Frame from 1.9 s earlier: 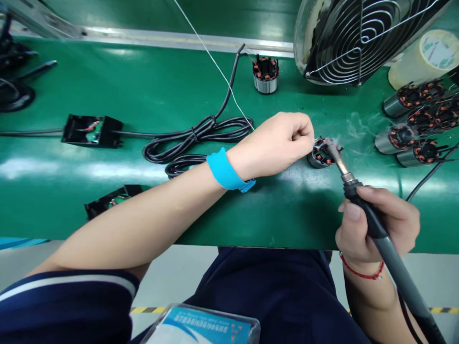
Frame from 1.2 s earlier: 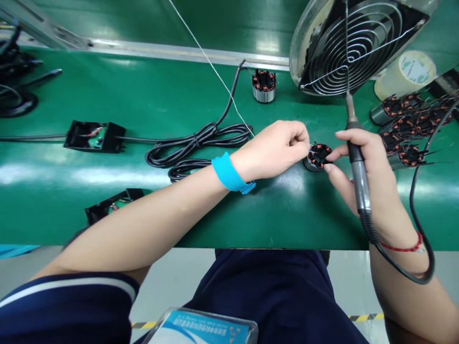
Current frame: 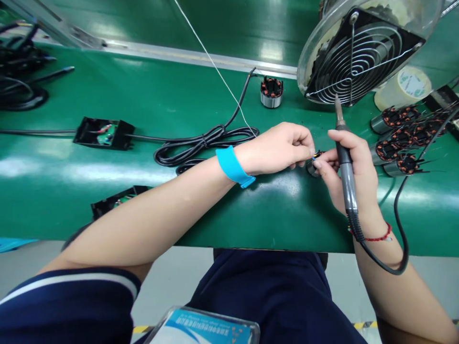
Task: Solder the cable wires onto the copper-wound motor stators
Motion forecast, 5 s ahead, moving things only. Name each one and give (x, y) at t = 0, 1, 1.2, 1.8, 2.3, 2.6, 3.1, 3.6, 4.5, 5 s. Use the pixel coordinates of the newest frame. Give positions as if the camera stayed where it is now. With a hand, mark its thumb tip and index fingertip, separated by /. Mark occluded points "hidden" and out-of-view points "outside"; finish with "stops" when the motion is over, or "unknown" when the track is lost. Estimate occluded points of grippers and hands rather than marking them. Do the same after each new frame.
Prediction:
soldering iron: (346, 164) (342, 171) (354, 168) (346, 171) (337, 181) (354, 174) (336, 167) (342, 171) (341, 175) (382, 172)
copper-wound motor stator: (314, 165) (317, 167) (318, 178) (319, 187) (314, 183) (315, 179) stops
black cable with junction box: (119, 201) (123, 199) (122, 199) (125, 198) (118, 200) (113, 201) (106, 203) (109, 202) (109, 202) (96, 213)
silver solder wire: (217, 70) (219, 69) (221, 68) (225, 68) (218, 64) (213, 60) (206, 53) (207, 57) (203, 50) (166, 13)
left hand: (309, 154)/(311, 159) (307, 162)/(307, 167) (307, 159)/(307, 162) (307, 165)/(308, 167) (306, 158)/(305, 161) (309, 159)/(305, 166) (308, 159)/(306, 166) (308, 155)/(306, 161) (309, 159)/(306, 167) (278, 116)/(276, 126)
right hand: (314, 165)/(325, 135) (323, 162)/(325, 138) (321, 163)/(330, 138) (317, 166)/(320, 138) (318, 175)/(320, 150) (322, 164)/(331, 139) (320, 166)/(309, 144) (318, 167)/(325, 140) (316, 168)/(326, 141) (352, 161)/(364, 134)

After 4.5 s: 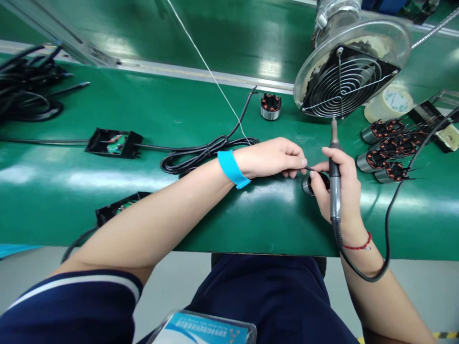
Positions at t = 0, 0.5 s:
soldering iron: (335, 182) (371, 179)
black cable with junction box: (122, 206) (106, 218)
silver solder wire: (212, 74) (181, 43)
left hand: (305, 166)/(303, 174) (277, 127)/(275, 136)
right hand: (312, 175)/(321, 150) (344, 169)/(354, 145)

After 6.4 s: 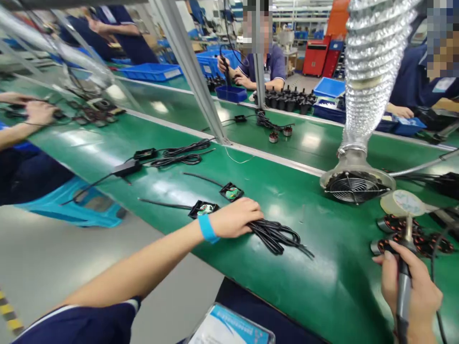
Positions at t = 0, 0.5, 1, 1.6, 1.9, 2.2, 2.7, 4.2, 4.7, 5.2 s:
soldering iron: (404, 277) hidden hidden (362, 261) (365, 262) (345, 252) (341, 255) (340, 254) (345, 254) (345, 255)
copper-wound motor stator: (381, 248) (381, 248) (381, 248) (351, 244) (332, 245) (331, 244) (328, 245) (329, 244) (334, 242) (333, 242)
black cable with junction box: (232, 192) (244, 193) stops
black cable with junction box: (204, 209) (214, 212) stops
silver solder wire: (231, 156) (227, 151) (270, 163) (272, 175) (281, 169) (294, 164) (290, 167) (288, 171) stops
left hand: (250, 227)/(259, 219) (257, 156)/(255, 158) (281, 223)/(281, 220) (309, 216)/(302, 228) (330, 223)/(326, 223) (337, 230)/(335, 233) (325, 234)/(320, 238) (327, 224)/(325, 225) (325, 246)/(320, 248) (330, 232)/(325, 237)

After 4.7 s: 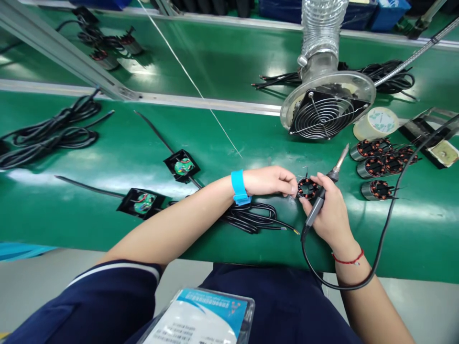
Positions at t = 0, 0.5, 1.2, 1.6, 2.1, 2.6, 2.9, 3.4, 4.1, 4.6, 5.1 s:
soldering iron: (321, 196) (320, 196) (334, 199) (333, 203) (336, 199) (334, 200) (361, 208) (350, 220) (348, 220) (348, 218) (348, 195)
silver solder wire: (201, 96) (198, 100) (205, 103) (197, 100) (214, 97) (202, 101) (196, 103) (204, 114) (209, 116) (209, 116) (205, 113)
left hand: (299, 195)/(294, 199) (303, 179)/(298, 186) (294, 186)/(293, 192) (295, 201)/(291, 209) (302, 186)/(289, 203) (301, 185)/(298, 187) (294, 171)/(295, 172) stops
right hand: (301, 198)/(314, 174) (302, 199)/(313, 174) (312, 196)/(326, 171) (301, 192)/(317, 170) (306, 192)/(329, 171) (310, 187)/(327, 166) (333, 191)/(339, 172) (325, 202)/(327, 192) (323, 203)/(324, 191) (324, 203)/(327, 190) (323, 180)/(334, 154)

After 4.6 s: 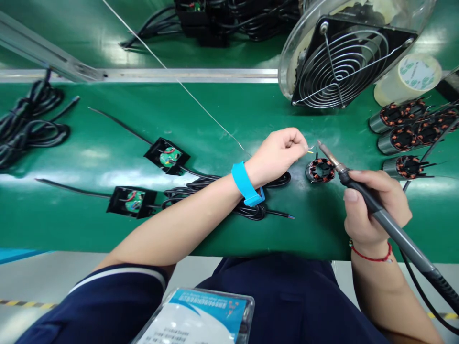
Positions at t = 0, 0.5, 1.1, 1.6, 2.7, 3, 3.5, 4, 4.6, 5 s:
soldering iron: (377, 208) (375, 178) (341, 164) (401, 179) (349, 163) (335, 159) (352, 160) (350, 164) (343, 160) (371, 225)
silver solder wire: (181, 84) (176, 81) (177, 79) (186, 75) (187, 72) (180, 75) (197, 65) (194, 58) (181, 67) (185, 69)
left hand: (303, 149)/(304, 152) (302, 150)/(304, 152) (306, 152)/(306, 154) (304, 152)/(300, 153) (306, 150)/(306, 154) (304, 146)/(303, 150) (314, 150)/(308, 154) (306, 153)/(308, 159) (304, 155)/(302, 155) (302, 153)/(304, 158)
right hand: (342, 190)/(347, 174) (339, 161)/(356, 125) (323, 157)/(333, 127) (381, 170)/(377, 146) (320, 157)/(338, 126) (311, 160)/(324, 130) (317, 157)/(347, 123) (318, 156)/(343, 125) (317, 158)/(337, 122) (340, 200)/(359, 186)

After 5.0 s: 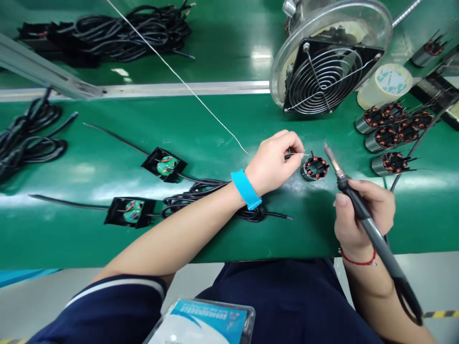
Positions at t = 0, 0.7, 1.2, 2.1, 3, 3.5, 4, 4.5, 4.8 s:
soldering iron: (362, 215) (357, 218) (351, 205) (342, 164) (330, 168) (328, 171) (334, 165) (335, 170) (373, 213)
silver solder wire: (185, 84) (188, 90) (186, 89) (185, 85) (191, 83) (171, 88) (171, 91) (171, 90) (173, 96)
left hand: (296, 155)/(298, 159) (296, 155)/(297, 158) (296, 155)/(298, 158) (297, 155)/(299, 157) (300, 158)/(304, 157) (299, 157)/(297, 164) (300, 160)/(298, 166) (304, 165)/(300, 171) (302, 167)/(299, 173)
right hand: (333, 195)/(349, 180) (325, 198)/(332, 184) (324, 190)/(341, 167) (317, 164)/(329, 134) (309, 165)/(318, 138) (318, 169)/(317, 141) (317, 162)/(325, 135) (319, 168)/(327, 137) (341, 194)/(357, 172)

